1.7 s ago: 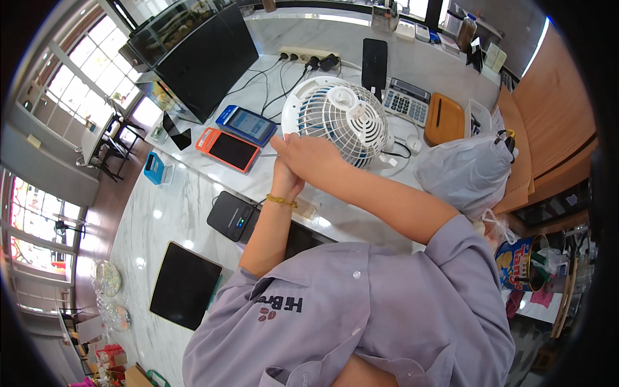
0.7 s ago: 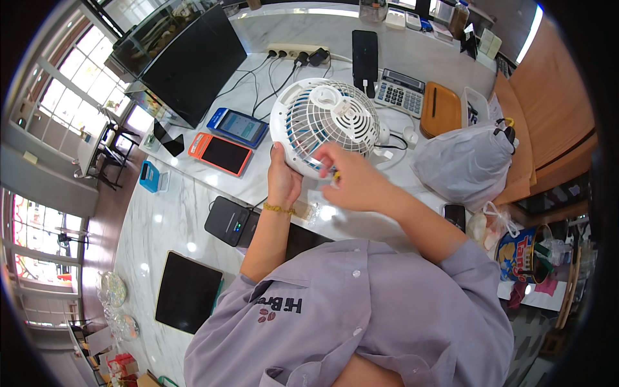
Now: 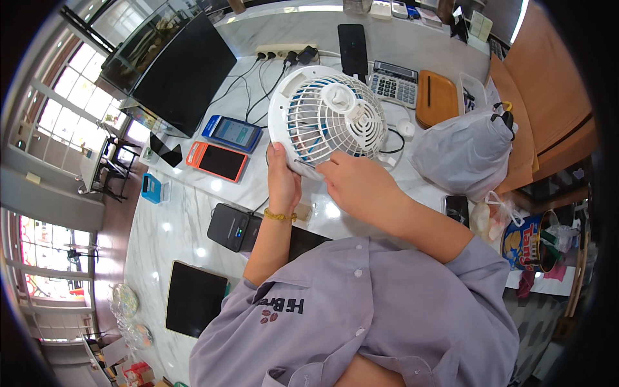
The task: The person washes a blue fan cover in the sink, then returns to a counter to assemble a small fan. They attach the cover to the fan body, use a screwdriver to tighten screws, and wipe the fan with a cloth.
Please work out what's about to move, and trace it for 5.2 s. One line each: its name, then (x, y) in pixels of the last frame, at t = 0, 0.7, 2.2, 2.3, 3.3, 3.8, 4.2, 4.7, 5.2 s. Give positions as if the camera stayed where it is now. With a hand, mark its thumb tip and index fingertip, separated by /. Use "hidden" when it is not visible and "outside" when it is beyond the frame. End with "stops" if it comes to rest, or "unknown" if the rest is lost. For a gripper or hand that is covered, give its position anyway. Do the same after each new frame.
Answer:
blue and white cartoon desk fan: (327, 120) (331, 115) (356, 127) (357, 126) (353, 127) (356, 127) (365, 128) (303, 103) (297, 105)
yellow and black screwdriver: hidden hidden (343, 201) (345, 201) (346, 209) (354, 219) (409, 220) (354, 195) (332, 179)
left hand: (277, 142)/(287, 133) (277, 142)/(286, 131) (295, 165)/(301, 136) (298, 166)/(300, 137) (315, 165)/(298, 143) (313, 163)/(295, 135) (345, 111)/(325, 89) (261, 72)/(264, 75) (252, 77)/(258, 79)
right hand: (333, 183)/(325, 173) (333, 180)/(330, 175) (339, 202)/(336, 196) (338, 206)/(339, 197) (346, 195)/(340, 194) (348, 200)/(336, 208) (401, 209)/(395, 212) (357, 201)/(354, 190) (341, 189)/(337, 183)

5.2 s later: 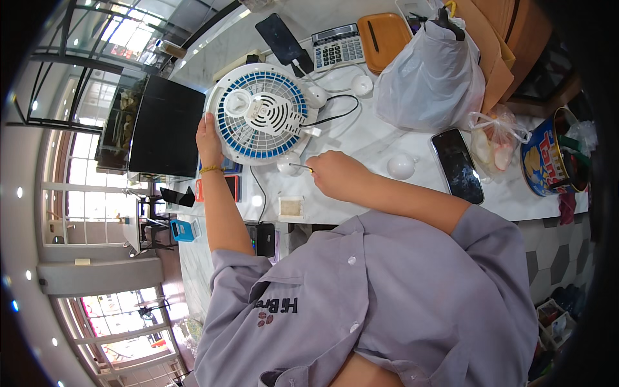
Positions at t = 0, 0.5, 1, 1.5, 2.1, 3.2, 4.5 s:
blue and white cartoon desk fan: (259, 114) (263, 112) (262, 114) (262, 117) (245, 126) (240, 139) (241, 137)
yellow and black screwdriver: (309, 168) (324, 137) (340, 105) (341, 111) (418, 103) hidden (386, 51)
maroon cloth: (567, 206) (567, 206) (567, 206) (567, 206) (567, 206) (567, 206) (353, 124)
left hand: (208, 113)/(217, 110) (209, 111)/(218, 107) (209, 112)/(217, 109) (208, 115)/(219, 112) (204, 130)/(197, 123) (207, 153)/(198, 153) (199, 153)/(207, 147)
right hand: (320, 174)/(316, 170) (329, 184)/(327, 181) (339, 109)/(335, 105) (347, 115)/(346, 113) (424, 112)/(416, 95) (390, 242)/(369, 222) (343, 155)/(347, 127)

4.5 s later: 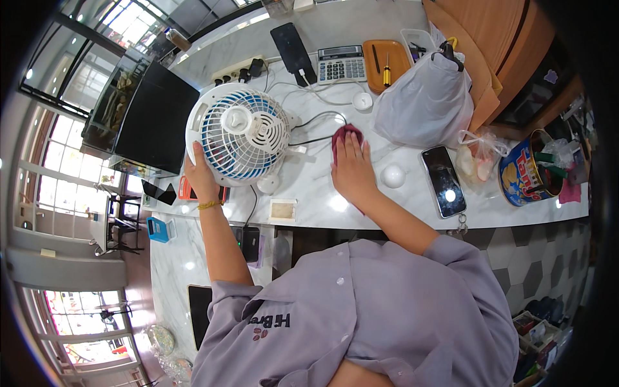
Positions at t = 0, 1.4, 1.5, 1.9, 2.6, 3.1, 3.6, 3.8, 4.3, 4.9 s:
blue and white cartoon desk fan: (239, 134) (238, 139) (237, 142) (238, 141) (253, 138) (253, 136) (258, 137) (261, 134) (277, 146) (296, 146)
maroon cloth: (346, 137) (298, 170) (300, 180) (316, 186) (319, 170) (292, 146) (311, 167) (313, 146) (419, 229) (403, 197)
left hand: (195, 143)/(202, 139) (192, 148)/(200, 145) (192, 149)/(200, 147) (191, 152)/(202, 148) (203, 150)/(208, 145) (225, 152)/(218, 150) (231, 150)/(220, 146) (236, 144)/(218, 140) (258, 164)/(234, 118) (322, 119)/(270, 91)
right hand: (335, 164)/(343, 138) (287, 191)/(280, 170) (294, 192)/(285, 173) (323, 167)/(316, 158) (314, 138)/(314, 130) (297, 184)/(284, 176) (313, 176)/(302, 150) (305, 168)/(305, 136) (388, 209)/(403, 210) (391, 172)/(399, 177)

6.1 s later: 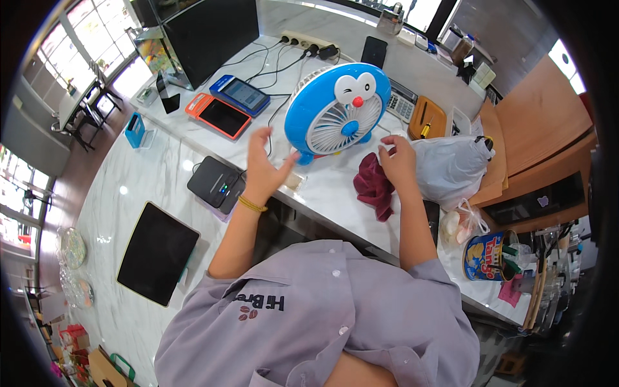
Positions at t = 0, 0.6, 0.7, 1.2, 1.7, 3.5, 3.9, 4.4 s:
blue and white cartoon desk fan: (338, 112) (343, 112) (343, 111) (331, 111) (341, 124) (334, 124) (338, 130) (345, 128)
left hand: (297, 149)/(272, 124) (315, 166)/(299, 146) (314, 166)/(299, 145) (329, 174)/(313, 149) (342, 189)/(328, 163) (330, 183)/(315, 159) (325, 185)/(316, 163) (315, 182)/(306, 164)
right hand: (379, 148)/(384, 140) (349, 159)/(358, 138) (344, 159)/(356, 136) (343, 145)/(343, 71) (364, 141)/(351, 91) (345, 141)/(327, 101) (336, 149)/(321, 110) (370, 192)/(373, 176)

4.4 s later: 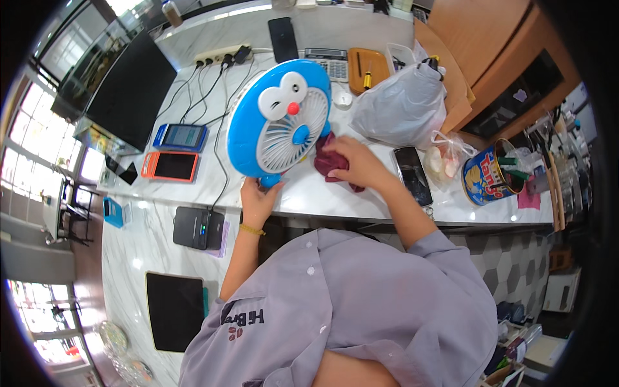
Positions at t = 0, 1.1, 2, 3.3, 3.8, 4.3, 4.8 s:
blue and white cartoon desk fan: (280, 121) (256, 121) (267, 118) (270, 116) (273, 115) (279, 114) (283, 115)
maroon cloth: (332, 161) (350, 158) stops
white round fan foot cap: (373, 167) (373, 167) (368, 169) (345, 129) stops
white round fan foot cap: (341, 98) (341, 98) (341, 98) (335, 95) (294, 187) (282, 186) (278, 184)
left hand: (281, 183)/(265, 171) (259, 183)/(246, 168) (269, 182)/(255, 166) (272, 181)/(255, 164) (271, 183)/(260, 164) (272, 185)/(262, 164) (270, 191)/(263, 167)
right hand: (335, 169)/(330, 152) (330, 125)/(330, 112) (374, 193)/(371, 139) (337, 100)/(336, 98) (292, 203)/(294, 171) (278, 201)/(288, 175) (278, 193)/(290, 175)

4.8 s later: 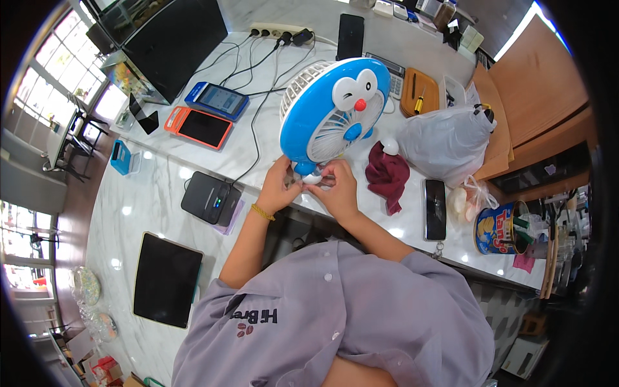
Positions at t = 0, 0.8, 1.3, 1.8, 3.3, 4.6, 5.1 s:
blue and white cartoon desk fan: (335, 111) (333, 112) (331, 109) (323, 107) (302, 104) (301, 105) (311, 119)
white round fan foot cap: (390, 146) (390, 146) (390, 146) (390, 146) (388, 143) (361, 152) (360, 155)
white round fan foot cap: (312, 178) (307, 173) (301, 169) (297, 164) (276, 157) (275, 162) (280, 169)
left hand: (298, 181)/(299, 156) (307, 180)/(300, 156) (303, 173)/(297, 153) (307, 170)/(293, 153) (295, 159)/(276, 141) (292, 162)/(283, 147) (295, 170)/(287, 149)
right hand: (307, 186)/(325, 173) (305, 179)/(320, 169) (306, 175)/(314, 167) (333, 170)/(338, 162) (390, 147)/(395, 137) (348, 164)/(367, 142) (350, 167)/(367, 145)

